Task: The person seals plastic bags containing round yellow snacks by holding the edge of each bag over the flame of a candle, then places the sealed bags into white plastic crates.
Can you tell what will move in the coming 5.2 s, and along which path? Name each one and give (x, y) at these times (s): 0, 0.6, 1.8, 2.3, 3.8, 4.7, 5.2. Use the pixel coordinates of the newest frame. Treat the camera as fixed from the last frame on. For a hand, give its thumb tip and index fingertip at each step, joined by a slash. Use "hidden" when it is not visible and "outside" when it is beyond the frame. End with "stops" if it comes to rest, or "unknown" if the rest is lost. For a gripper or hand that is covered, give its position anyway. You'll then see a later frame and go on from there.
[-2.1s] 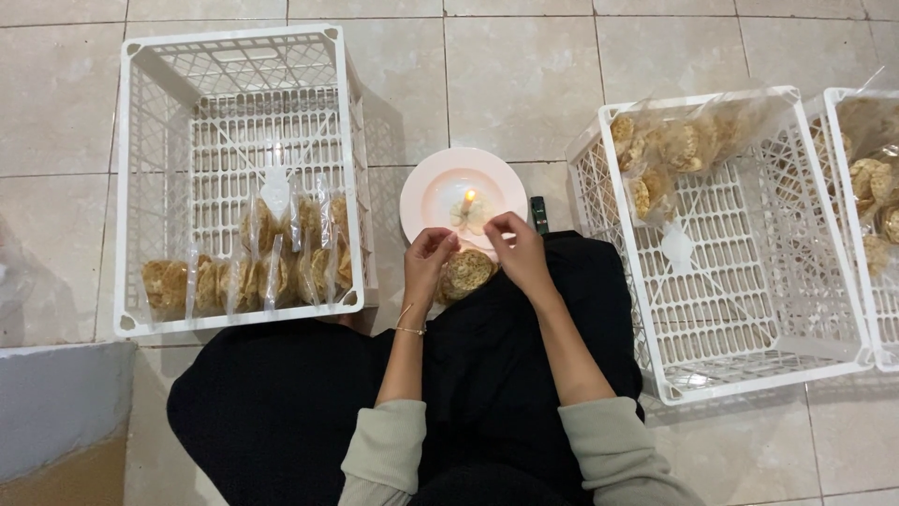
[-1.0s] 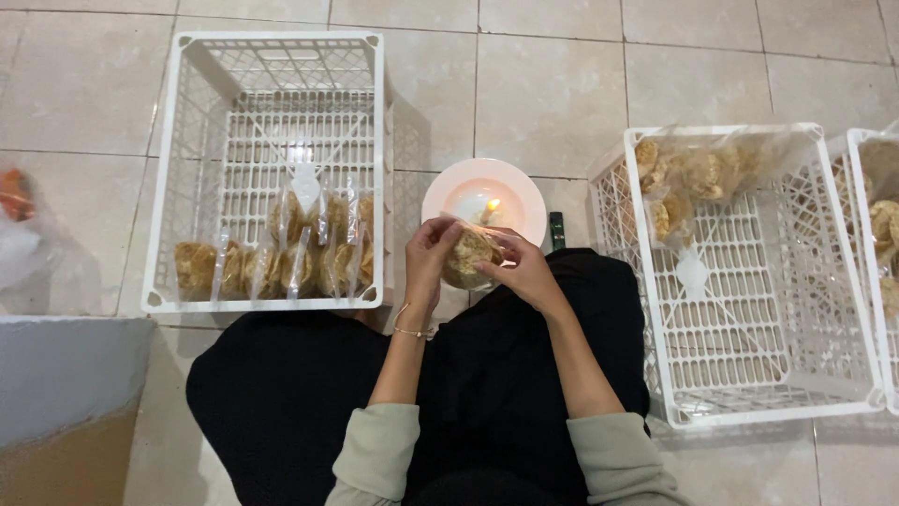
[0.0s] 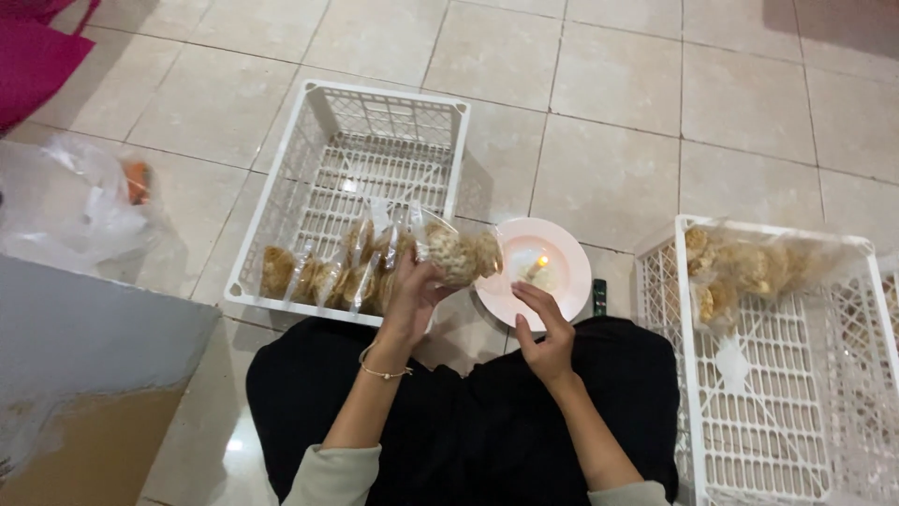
clear bag of yellow snacks: (458, 256) (337, 208) (320, 245) (351, 239) stops
clear bag of yellow snacks: (721, 305) (721, 305) (721, 305) (721, 305) (721, 305) (705, 311) (728, 372)
left hand: (443, 272)/(433, 236) (298, 221)/(304, 215) (337, 233)/(328, 214) (371, 223)/(351, 211) (694, 365)/(705, 365) (743, 391)/(753, 374) (753, 398)/(757, 377)
right hand: (518, 312)/(512, 288) (503, 312)/(494, 302) (492, 318)/(480, 310) (493, 319)/(482, 311) (784, 379)/(793, 365) (746, 339)/(744, 326) (829, 410)/(815, 411)

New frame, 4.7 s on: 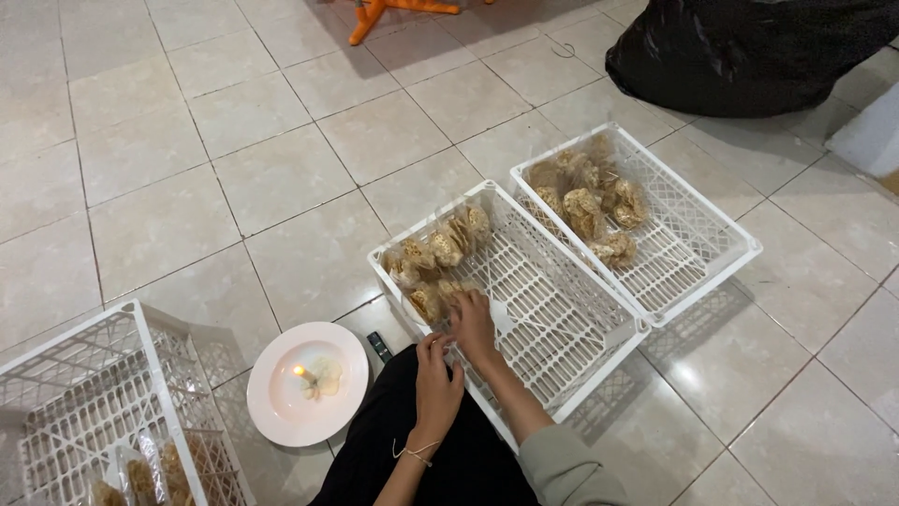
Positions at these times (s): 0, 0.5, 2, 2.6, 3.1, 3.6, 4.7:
clear bag of yellow snacks: (452, 294) (487, 327) (393, 375) (400, 378) (404, 378) stops
clear bag of yellow snacks: (426, 301) (426, 301) (452, 342) (460, 338) (438, 310) (451, 337) (422, 308)
left hand: (456, 359)/(454, 341) (470, 354)/(464, 337) (376, 370)/(353, 362) (388, 370)/(364, 361) stops
right hand: (456, 308)/(449, 300) (510, 322)/(508, 327) (478, 377)/(477, 333) (481, 363)/(488, 344) (460, 311)/(460, 311) (441, 328)/(442, 324) (413, 327)/(422, 310)

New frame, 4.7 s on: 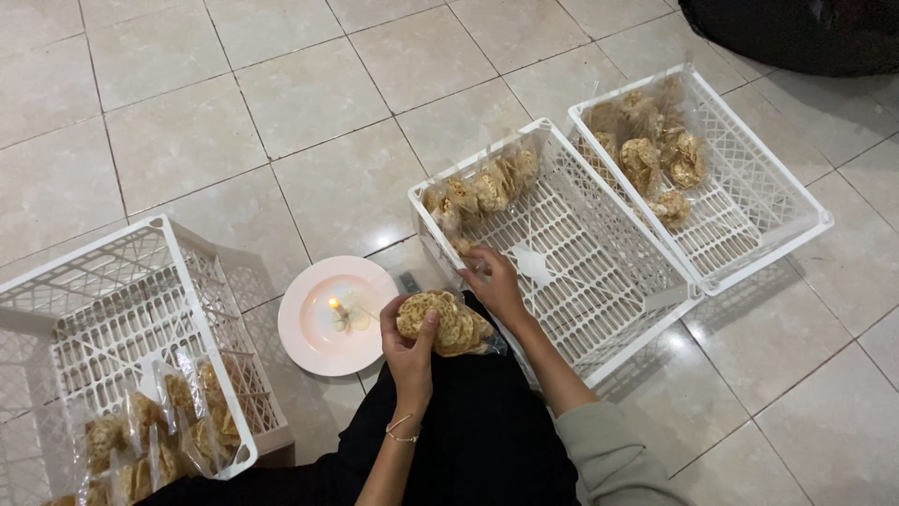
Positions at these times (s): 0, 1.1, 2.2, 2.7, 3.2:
clear bag of yellow snacks: (441, 322) (366, 345) (308, 394) stops
left hand: (436, 313)/(410, 299) (389, 332)/(344, 322) (300, 381)/(297, 378) (287, 376)/(299, 366) (270, 378)/(291, 370)
right hand: (454, 270)/(464, 252) (413, 312)/(423, 270) (331, 348)/(325, 353) (322, 352)/(324, 340) (326, 371)/(326, 343)

